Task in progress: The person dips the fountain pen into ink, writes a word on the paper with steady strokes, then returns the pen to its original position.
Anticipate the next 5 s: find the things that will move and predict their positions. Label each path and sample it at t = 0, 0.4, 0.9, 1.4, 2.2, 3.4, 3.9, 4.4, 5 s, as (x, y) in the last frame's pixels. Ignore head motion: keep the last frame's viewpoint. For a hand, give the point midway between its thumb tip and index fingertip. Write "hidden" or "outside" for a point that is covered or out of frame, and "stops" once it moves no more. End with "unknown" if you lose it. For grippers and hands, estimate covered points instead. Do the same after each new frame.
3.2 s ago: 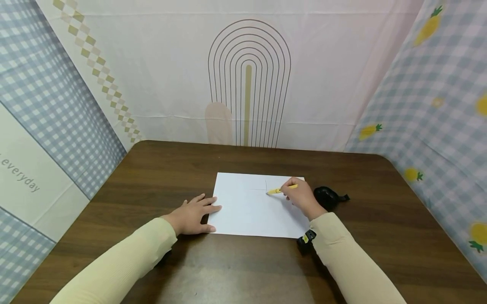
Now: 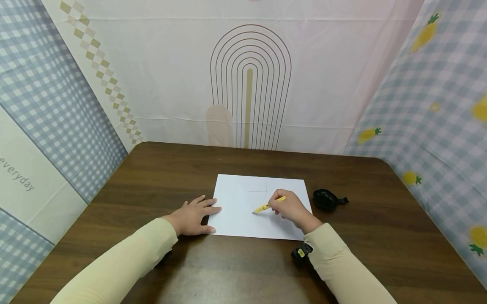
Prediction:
yellow fountain pen: (269, 205) (269, 205) (269, 206) (276, 198) (283, 192) (283, 187) (283, 188) (283, 190) (286, 194)
right hand: (272, 204) (271, 205) (272, 203) (278, 197) (285, 191) (285, 186) (284, 187) (285, 189) (288, 192)

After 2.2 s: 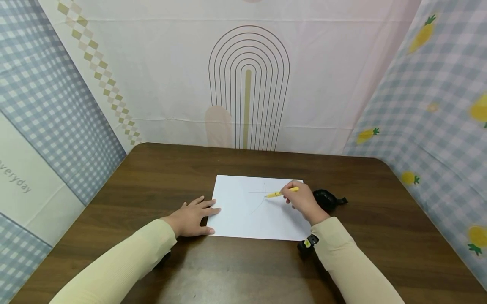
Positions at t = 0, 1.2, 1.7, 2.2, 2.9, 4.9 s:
yellow fountain pen: (282, 193) (282, 188) (281, 189) (282, 190) (285, 194) (293, 203)
right hand: (284, 191) (284, 187) (283, 188) (284, 189) (286, 193) (295, 203)

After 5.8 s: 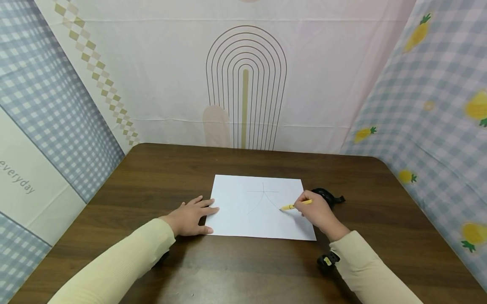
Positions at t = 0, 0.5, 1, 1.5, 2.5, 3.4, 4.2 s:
yellow fountain pen: (296, 205) (299, 207) (303, 209) (307, 206) (316, 198) (329, 197) (337, 196)
right hand: (298, 205) (302, 207) (305, 208) (308, 205) (317, 198) (329, 196) (342, 197)

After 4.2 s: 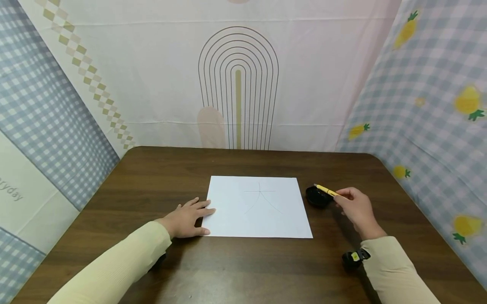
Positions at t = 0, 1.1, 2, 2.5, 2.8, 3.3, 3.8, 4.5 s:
yellow fountain pen: (332, 193) (345, 195) (343, 200) (341, 201) (341, 202) (341, 204) stops
right hand: (336, 194) (347, 195) (345, 202) (344, 204) (343, 204) (342, 206) stops

